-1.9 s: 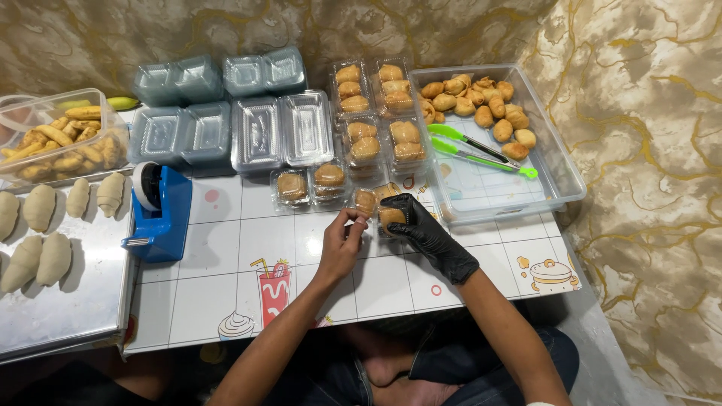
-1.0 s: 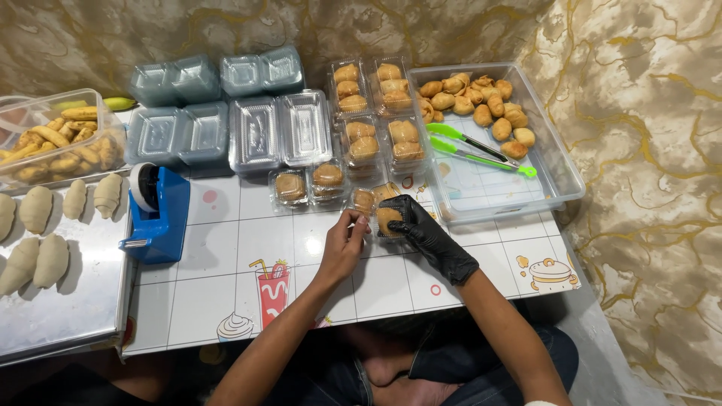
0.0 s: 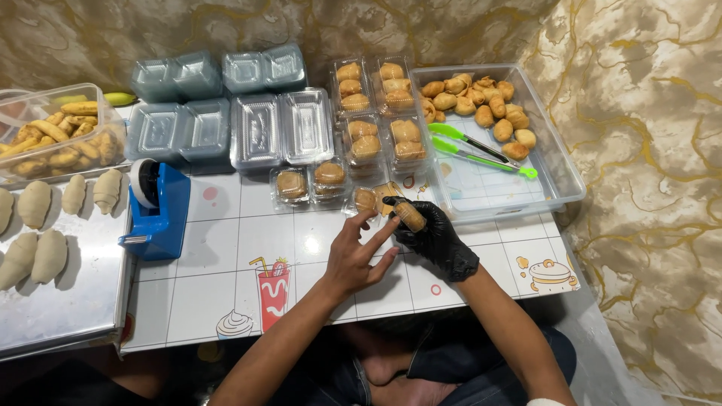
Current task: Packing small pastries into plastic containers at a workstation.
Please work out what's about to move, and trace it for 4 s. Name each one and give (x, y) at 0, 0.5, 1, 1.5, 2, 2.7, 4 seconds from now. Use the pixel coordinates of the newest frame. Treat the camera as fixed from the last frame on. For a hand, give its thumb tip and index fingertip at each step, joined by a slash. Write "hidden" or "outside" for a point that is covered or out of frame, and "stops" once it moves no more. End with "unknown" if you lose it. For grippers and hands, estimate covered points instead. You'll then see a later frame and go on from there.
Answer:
small clear container with one pastry: (408, 217) (403, 224) (397, 229) (396, 235) stops
left hand: (395, 246)/(399, 217) (391, 241)/(400, 224) (372, 237)/(385, 228) (379, 235)/(386, 234) (381, 238)/(384, 237) stops
right hand: (411, 204)/(399, 205) (400, 206)/(389, 207) (394, 214)/(381, 209) (389, 218)/(377, 212) (385, 216)/(373, 211) (386, 217)/(375, 211) (388, 225)/(375, 218)

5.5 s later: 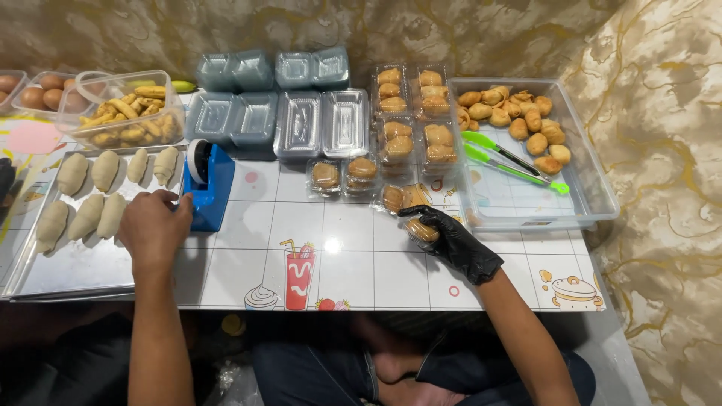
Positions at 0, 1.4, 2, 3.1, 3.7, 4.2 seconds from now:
left hand: (187, 194)/(176, 202) (177, 224)/(178, 223) (228, 232)/(229, 232) (408, 232)/(410, 230) (408, 234)/(410, 233) (408, 234)/(410, 226)

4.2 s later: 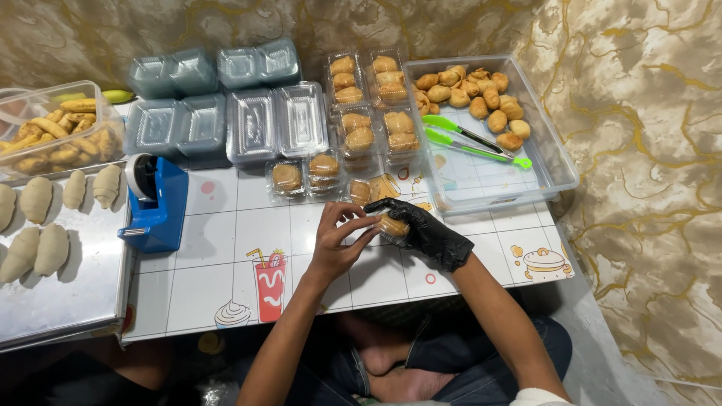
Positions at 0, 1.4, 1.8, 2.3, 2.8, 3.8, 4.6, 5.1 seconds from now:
small clear container with one pastry: (393, 227) (391, 230) (390, 232) (393, 234) (394, 236) (386, 216) (375, 224) (350, 227)
left hand: (378, 227)/(379, 219) (378, 235)/(379, 236) (373, 236)/(377, 237) (378, 241)/(383, 241) (376, 245)/(381, 241) (355, 230)/(351, 230) (353, 234)/(356, 245) (339, 233)/(323, 215)
right hand: (387, 209)/(372, 202) (383, 220)/(366, 212) (383, 217)/(366, 211) (382, 221)/(367, 214) (379, 220)/(364, 214) (382, 213)/(378, 199) (375, 224)/(374, 205) (380, 221)/(370, 202)

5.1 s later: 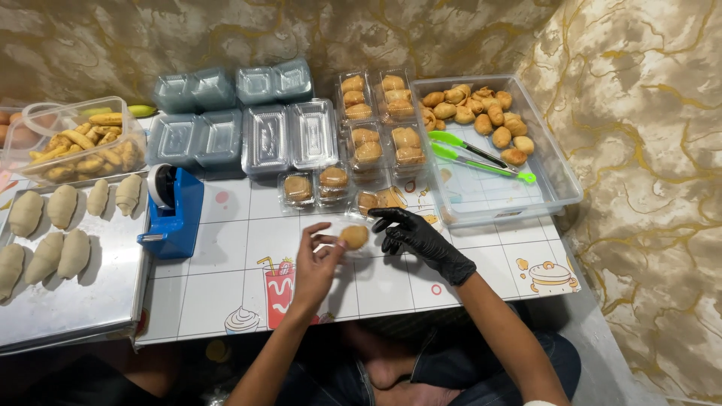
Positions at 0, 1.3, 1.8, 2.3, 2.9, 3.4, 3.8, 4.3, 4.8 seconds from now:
small clear container with one pastry: (354, 237) (298, 175) stops
small clear container with one pastry: (368, 202) (369, 201) (376, 201) (369, 215) (371, 214) (360, 224) (269, 233) (259, 194) (261, 192)
left hand: (343, 242)/(328, 225) (361, 217)/(343, 226) (362, 225)/(356, 234) (347, 213)/(351, 225) (334, 205)/(344, 226) (343, 222)/(348, 241) (245, 232)/(256, 247) (252, 208)/(264, 219) (247, 195)/(238, 192)
right hand: (383, 232)/(373, 213) (370, 206)/(382, 199) (376, 198)/(387, 201) (369, 215)/(372, 201) (372, 215)/(373, 199) (365, 223)/(364, 206) (362, 218)/(363, 208) stops

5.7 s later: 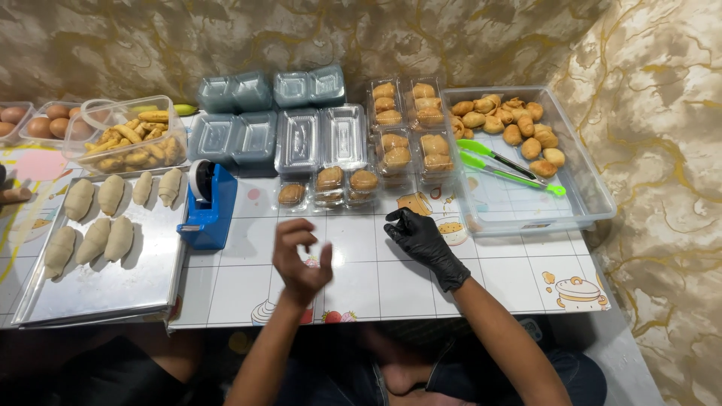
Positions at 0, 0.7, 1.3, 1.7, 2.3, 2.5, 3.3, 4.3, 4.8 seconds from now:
empty clear clamshell container: hidden hidden hidden hidden hidden hidden (236, 83) (302, 81) (411, 196)
left hand: (323, 247)/(314, 241) (400, 345)/(436, 282) (321, 129)/(322, 123) (325, 102)/(328, 84) (320, 84)/(319, 79) (310, 74)/(311, 69) (249, 87)/(240, 68) (312, 111)/(317, 106) (398, 203)/(407, 209)
right hand: (390, 227)/(390, 218) (392, 231)/(392, 222) (384, 236)/(383, 227) (377, 236)/(385, 231) (378, 237)/(383, 230) (379, 236)/(383, 229) (379, 230)/(384, 229) (388, 218)/(387, 216) (434, 195)/(434, 179)

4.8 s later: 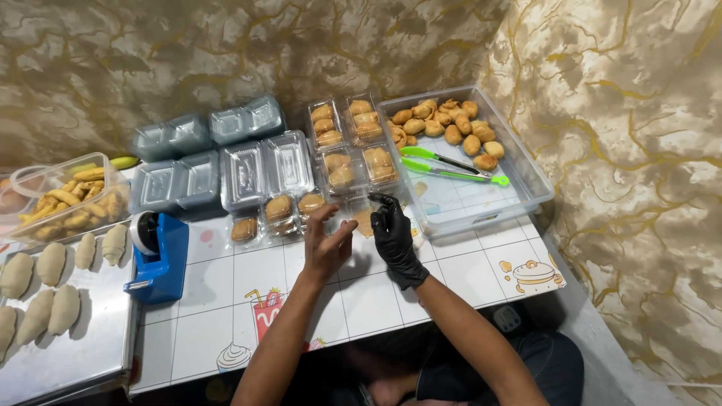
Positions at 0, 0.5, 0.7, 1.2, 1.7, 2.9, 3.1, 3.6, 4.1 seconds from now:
empty clear clamshell container: (354, 214) (369, 219) (369, 220) (380, 220) (383, 228) (379, 227) stops
green-tipped metal tongs: (451, 166) (451, 166) (451, 166) (451, 166) (450, 166) (509, 126) (528, 149) (543, 179) (529, 179)
left hand: (343, 223)/(352, 227) (349, 219)/(365, 208) (358, 221)/(370, 206) (360, 224)/(370, 211) (374, 246)/(376, 231) stops
right hand: (375, 210)/(373, 194) (374, 228)/(378, 206) (362, 231)/(375, 202) (397, 214)/(401, 200) (473, 154)/(478, 148) (501, 119)/(497, 121) (507, 132)/(513, 158) (509, 167)/(524, 186) (513, 158)/(522, 173)

